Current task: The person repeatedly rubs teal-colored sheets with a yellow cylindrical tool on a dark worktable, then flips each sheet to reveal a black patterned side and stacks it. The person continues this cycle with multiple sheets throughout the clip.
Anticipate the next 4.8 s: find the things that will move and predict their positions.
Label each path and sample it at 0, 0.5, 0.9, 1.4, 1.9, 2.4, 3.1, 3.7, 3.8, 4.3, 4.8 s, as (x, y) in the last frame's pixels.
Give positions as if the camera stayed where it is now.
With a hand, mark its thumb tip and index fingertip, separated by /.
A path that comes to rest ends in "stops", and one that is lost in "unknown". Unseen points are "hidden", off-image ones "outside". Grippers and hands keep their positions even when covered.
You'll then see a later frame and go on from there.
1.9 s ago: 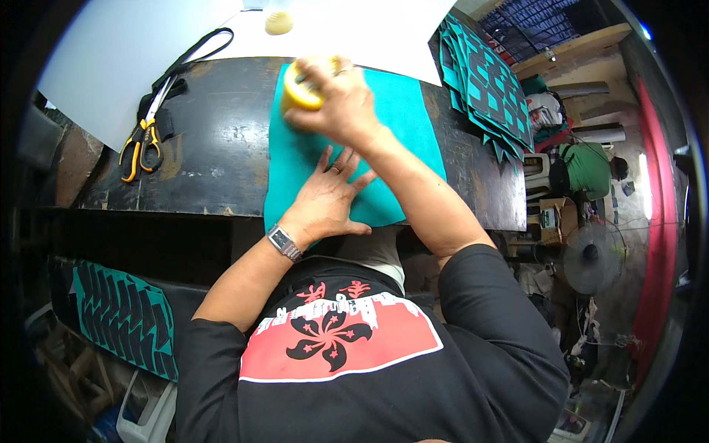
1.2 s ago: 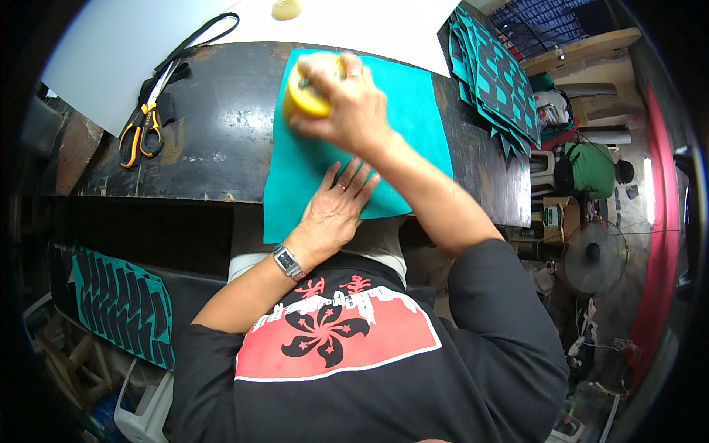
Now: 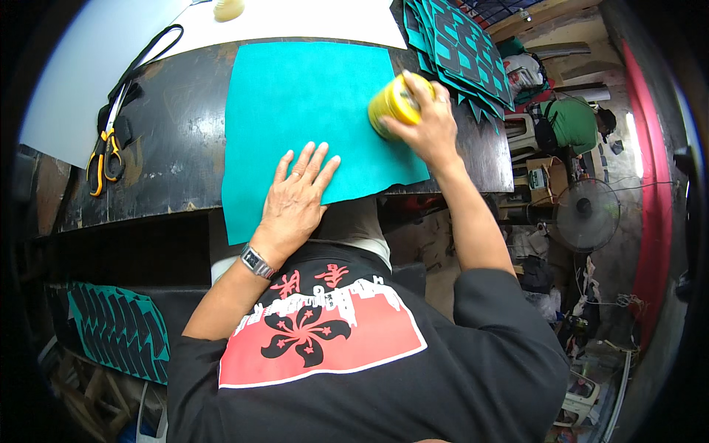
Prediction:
yellow cylindrical tool: (395, 106) (357, 57) (212, 85) (411, 102) (404, 86) (379, 61) (391, 76) (188, 73) (197, 73) (381, 83) (231, 58)
teal sheet with black U-shaped pieces: (316, 125) (314, 124) (323, 115) (319, 121) (309, 96) (304, 82) (309, 82) (310, 81) (312, 80) (304, 84) (312, 83)
left hand: (322, 203)/(338, 157) (319, 204)/(341, 163) (312, 198)/(319, 162) (266, 91)/(241, 63) (239, 27)/(232, 22) (298, 163)/(304, 132) (294, 152)/(301, 122) (284, 178)/(282, 149) (285, 176)/(282, 148) (296, 180)/(295, 148) (297, 180)/(296, 149)
right hand: (383, 120)/(405, 75) (344, 62)/(363, 32) (210, 124)/(202, 66) (393, 112)/(420, 76) (386, 98)/(410, 63) (363, 68)/(389, 38) (376, 85)/(403, 52) (184, 103)/(182, 53) (198, 103)/(193, 52) (368, 91)/(397, 56) (225, 66)/(233, 34)

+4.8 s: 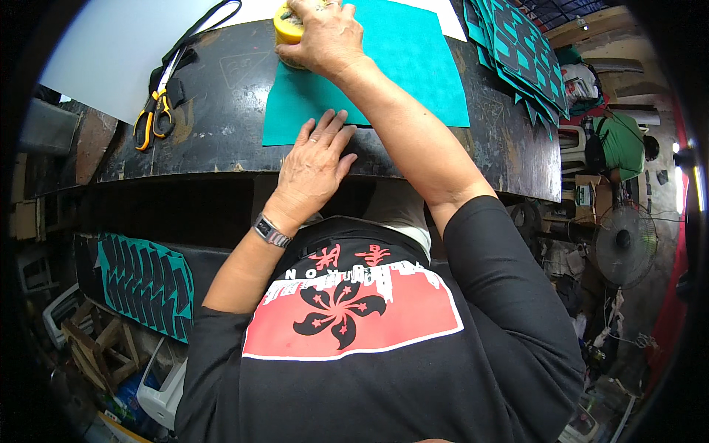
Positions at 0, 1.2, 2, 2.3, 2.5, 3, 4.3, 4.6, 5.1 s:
yellow cylindrical tool: (291, 31) (294, 105) (452, 97) (413, 81) (285, 98) (409, 56) (406, 29) (435, 97) (462, 125)
teal sheet with black U-shaped pieces: (371, 64) (373, 66) (357, 69) (358, 67) (372, 66) (364, 66) (356, 74) (360, 74) (362, 78)
left hand: (349, 157)/(351, 126) (289, 55)/(298, 36) (308, 59)/(299, 33) (308, 57)/(298, 32) (306, 67)/(298, 35) (301, 58)/(296, 33) (294, 58)/(295, 38) (293, 59)/(295, 39) (403, 160)/(416, 125)
right hand: (285, 38)/(293, 8) (299, 140)/(272, 83) (436, 105)/(464, 67) (396, 97)/(419, 56) (285, 133)/(278, 77) (392, 75)/(415, 36) (395, 23)/(404, 13) (416, 116)/(443, 70) (442, 139)/(474, 98)

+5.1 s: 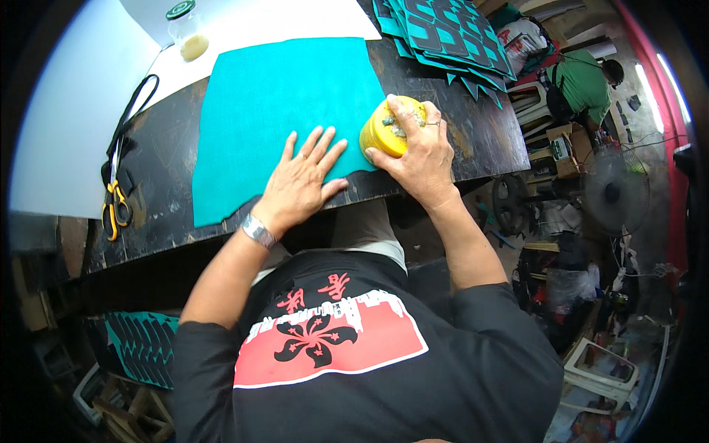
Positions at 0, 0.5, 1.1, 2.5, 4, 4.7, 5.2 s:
yellow cylindrical tool: (388, 131) (338, 43) (227, 100) (341, 46) (474, 136) stops
teal sheet with black U-shaped pieces: (286, 113) (284, 122) (270, 136) (293, 113) (250, 60) (308, 131) (449, 14)
right hand: (373, 151)/(392, 99) (325, 26)/(339, 15) (210, 101)/(203, 67) (334, 54)/(345, 21) (407, 141)/(391, 96) (369, 157)/(362, 142) (517, 47)/(516, 35)

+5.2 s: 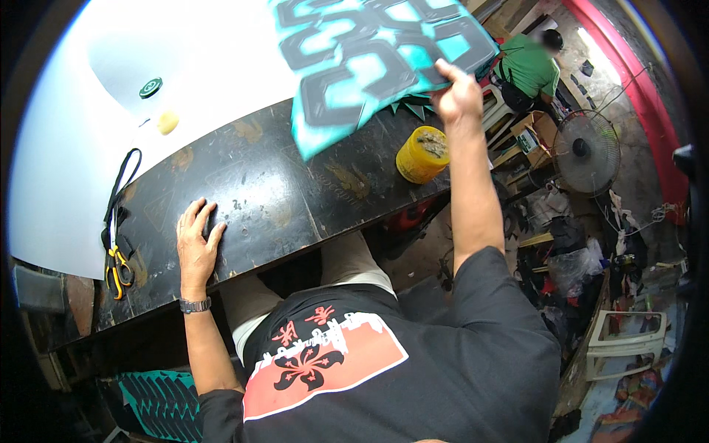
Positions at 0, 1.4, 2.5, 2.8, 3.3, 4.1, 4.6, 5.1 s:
yellow cylindrical tool: (422, 154) (416, 152) (423, 143) (420, 144) (417, 144) (408, 151) (408, 160) (327, 131)
teal sheet with black curved strips: (162, 403) (162, 403) (177, 411) (174, 407) (159, 409) (188, 304) (280, 183) (279, 181)
left hand: (219, 225)/(211, 205) (165, 348)/(147, 346) (210, 385)/(190, 390) (214, 380)/(189, 385) (162, 406)/(156, 407) unknown
right hand: (440, 59)/(438, 47) (416, 129)/(425, 118) (420, 113)/(433, 102) (418, 114)/(431, 103) (415, 114)/(429, 102) (396, 137)/(416, 113) (396, 168)/(416, 126) (315, 135)/(325, 100)

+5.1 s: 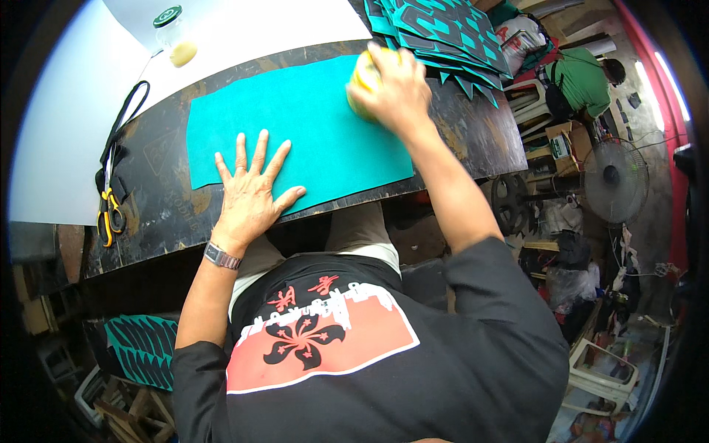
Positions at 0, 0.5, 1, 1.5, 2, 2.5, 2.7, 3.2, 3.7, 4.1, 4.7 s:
yellow cylindrical tool: (368, 86) (384, 98) (350, 69) (344, 181) (290, 53) (270, 173) (247, 74) (239, 215) (414, 128) (235, 140) (180, 120)
teal sheet with black curved strips: (301, 133) (302, 133) (299, 134) (293, 133) (291, 135) (297, 128) (289, 135) (304, 125) (292, 131) (287, 133) (286, 132)
left hand: (300, 191)/(285, 145) (299, 180)/(280, 136) (302, 184)/(284, 140) (286, 167)/(270, 132) (243, 147)/(237, 119) (226, 140)/(218, 111) (220, 138)/(218, 111) (229, 137)/(217, 108) (290, 168)/(291, 138) (346, 218)/(349, 173) (347, 208)/(352, 169)
right hand: (351, 88)/(370, 51) (371, 102)/(383, 59) (335, 71)/(349, 35) (334, 198)/(328, 143) (274, 64)/(284, 25) (271, 192)/(243, 141) (239, 82)/(235, 40) (254, 238)/(204, 204) (399, 128)/(426, 86) (237, 162)/(217, 107) (181, 137)/(167, 95)

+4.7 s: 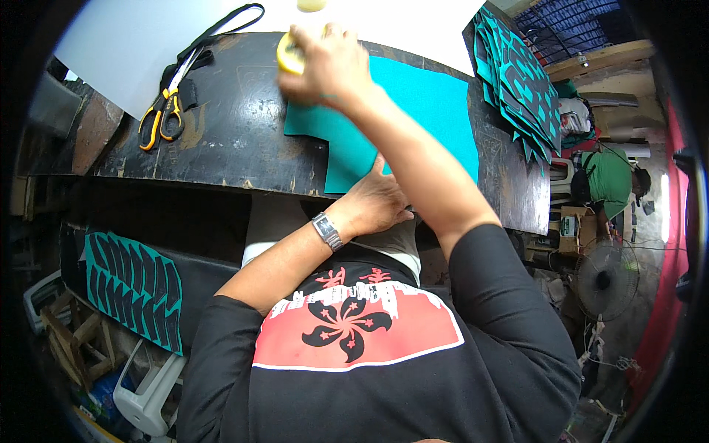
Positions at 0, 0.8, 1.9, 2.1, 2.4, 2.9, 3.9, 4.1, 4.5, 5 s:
yellow cylindrical tool: (295, 60) (466, 82) (338, 98) (319, 108) (431, 163) (306, 116) (459, 104) (374, 90) (423, 71) (472, 192)
teal sheet with black curved strips: (388, 124) (395, 122) (384, 130) (383, 128) (371, 127) (385, 123) (381, 132) (379, 130) (373, 130) (380, 129)
left hand: (413, 213)/(432, 182) (398, 192)/(412, 170) (292, 81)/(299, 58) (292, 81)/(297, 58) (301, 86)/(296, 57) (297, 87)/(296, 56) (298, 85)/(297, 59) (296, 83)/(297, 58) (295, 87)/(295, 61) (302, 90)/(299, 63)
right hand: (286, 77)/(294, 29) (450, 75)/(478, 56) (334, 116)/(349, 63) (304, 140)/(303, 78) (409, 182)/(437, 135) (297, 153)/(317, 88) (447, 96)/(474, 77) (356, 109)/(383, 64) (406, 69)/(432, 41) (459, 199)/(492, 164)

